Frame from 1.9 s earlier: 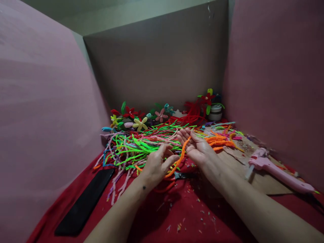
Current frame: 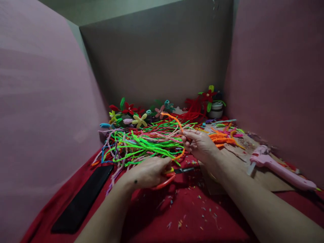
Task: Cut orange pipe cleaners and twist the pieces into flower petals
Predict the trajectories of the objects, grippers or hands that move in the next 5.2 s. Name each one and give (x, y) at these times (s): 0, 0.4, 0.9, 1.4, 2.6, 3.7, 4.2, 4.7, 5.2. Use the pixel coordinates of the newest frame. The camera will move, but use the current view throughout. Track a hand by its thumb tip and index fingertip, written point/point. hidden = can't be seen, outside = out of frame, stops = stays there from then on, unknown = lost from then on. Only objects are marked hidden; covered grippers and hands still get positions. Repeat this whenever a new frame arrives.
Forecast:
orange pipe cleaner: (178, 122) (181, 119) (171, 125) (171, 125) (176, 123) (178, 121) (177, 123) (178, 118) (175, 116)
scissors with red and yellow handles: (177, 171) (168, 149) (164, 142) (164, 142) (168, 143) (170, 146) (163, 140) (170, 156) (178, 176)
left hand: (170, 175)/(169, 173) (164, 160)/(162, 161) (156, 150)/(156, 147) (157, 148)/(156, 146) (157, 154)/(161, 151) (162, 155)/(163, 154) (162, 152)/(161, 150) unknown

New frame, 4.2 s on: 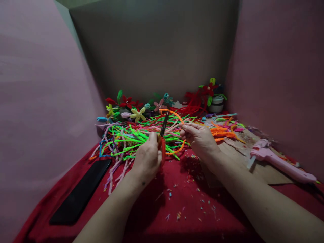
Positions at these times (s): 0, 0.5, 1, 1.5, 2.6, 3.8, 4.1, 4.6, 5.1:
orange pipe cleaner: (177, 115) (178, 111) (175, 108) (140, 121) (142, 132) (144, 125) (150, 129) (155, 134) (156, 133)
scissors with red and yellow handles: (162, 134) (169, 150) (176, 169) stops
right hand: (183, 126)/(182, 127) (186, 123)/(184, 122) (185, 122)/(182, 124) (163, 151)/(166, 158) (164, 152)/(163, 155) (166, 148)/(166, 154) (167, 148)/(165, 153) (166, 148)/(164, 153) (166, 148)/(167, 154)

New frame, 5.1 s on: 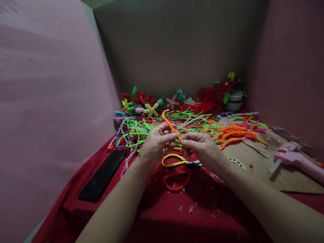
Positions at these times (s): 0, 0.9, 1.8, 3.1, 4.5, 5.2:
orange pipe cleaner: (171, 126) (163, 127) (178, 119) (180, 135) (182, 138) (185, 142)
scissors with red and yellow handles: (189, 163) (189, 163) (186, 162) (176, 140) (176, 144) (178, 147)
left hand: (179, 135)/(176, 128) (178, 131)/(174, 140) (179, 167)/(182, 164) (163, 145)/(170, 138) (163, 148)/(174, 142) (166, 150)/(178, 145)
right hand: (181, 141)/(182, 148) (184, 140)/(185, 144) (198, 126)/(198, 125) (201, 135)/(200, 135) (205, 142)/(203, 143) (208, 147)/(205, 146)

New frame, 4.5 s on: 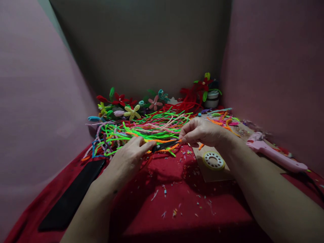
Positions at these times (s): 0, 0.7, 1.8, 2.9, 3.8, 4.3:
orange pipe cleaner: (161, 141) (164, 144) (165, 144) (162, 143) (150, 138) (113, 127)
scissors with red and yellow handles: (157, 147) (158, 150) (159, 149) (165, 162) (168, 171) (168, 171)
left hand: (144, 153)/(156, 145) (147, 154)/(160, 148) (149, 154)/(157, 147) (155, 163)/(166, 158) (165, 151)/(166, 154) (154, 138)/(156, 140)
right hand: (183, 142)/(183, 143) (187, 146)/(184, 146) (187, 145)/(184, 145) (182, 139)/(181, 140) (168, 139)/(169, 141) (159, 149)/(162, 155)

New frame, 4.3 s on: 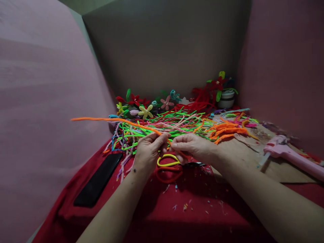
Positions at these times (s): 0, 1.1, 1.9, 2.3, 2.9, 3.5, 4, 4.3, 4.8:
orange pipe cleaner: (133, 124) (153, 133) (154, 145) (152, 143) (179, 174) (193, 176) (195, 176) (196, 176) (203, 168)
left hand: (168, 135)/(169, 137) (156, 128)/(155, 134) (140, 123)/(144, 122) (129, 122)/(132, 123) (161, 133)/(157, 136) (164, 132)/(163, 137) (165, 133)/(160, 143) (166, 133)/(158, 143) (173, 152)/(172, 155)
right hand: (172, 146)/(175, 152) (168, 149)/(168, 155) (167, 152)/(167, 159) (170, 153)/(172, 159) (171, 151)/(167, 155) (170, 145)/(167, 152) (171, 147)/(169, 151) (171, 149)/(173, 150) (178, 138)/(180, 138)

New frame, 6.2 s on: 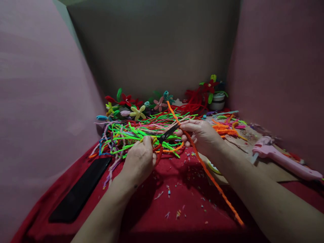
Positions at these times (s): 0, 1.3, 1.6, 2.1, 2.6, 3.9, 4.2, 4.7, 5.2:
orange pipe cleaner: (201, 161) (195, 166) (195, 166) (195, 165) (195, 166) (186, 183) (187, 185) (187, 183) (182, 155)
scissors with red and yellow handles: (161, 138) (161, 139) (161, 140) (162, 140) (162, 141) (131, 130) (128, 131) (128, 130) (178, 156)
left hand: (150, 151)/(152, 145) (150, 150)/(151, 146) (150, 150)/(151, 146) (149, 151)/(151, 149) (148, 152)/(152, 151) (157, 139)/(152, 139) (155, 137)/(148, 139) (151, 136)/(146, 138) (174, 159)/(178, 146)
right hand: (181, 127)/(180, 127) (180, 131)/(181, 127) (179, 131)/(181, 128) (178, 131)/(180, 129) (177, 132)/(179, 130) (162, 148)/(171, 150) (163, 149)/(166, 154) (169, 141)/(169, 145) (193, 120)/(195, 120)

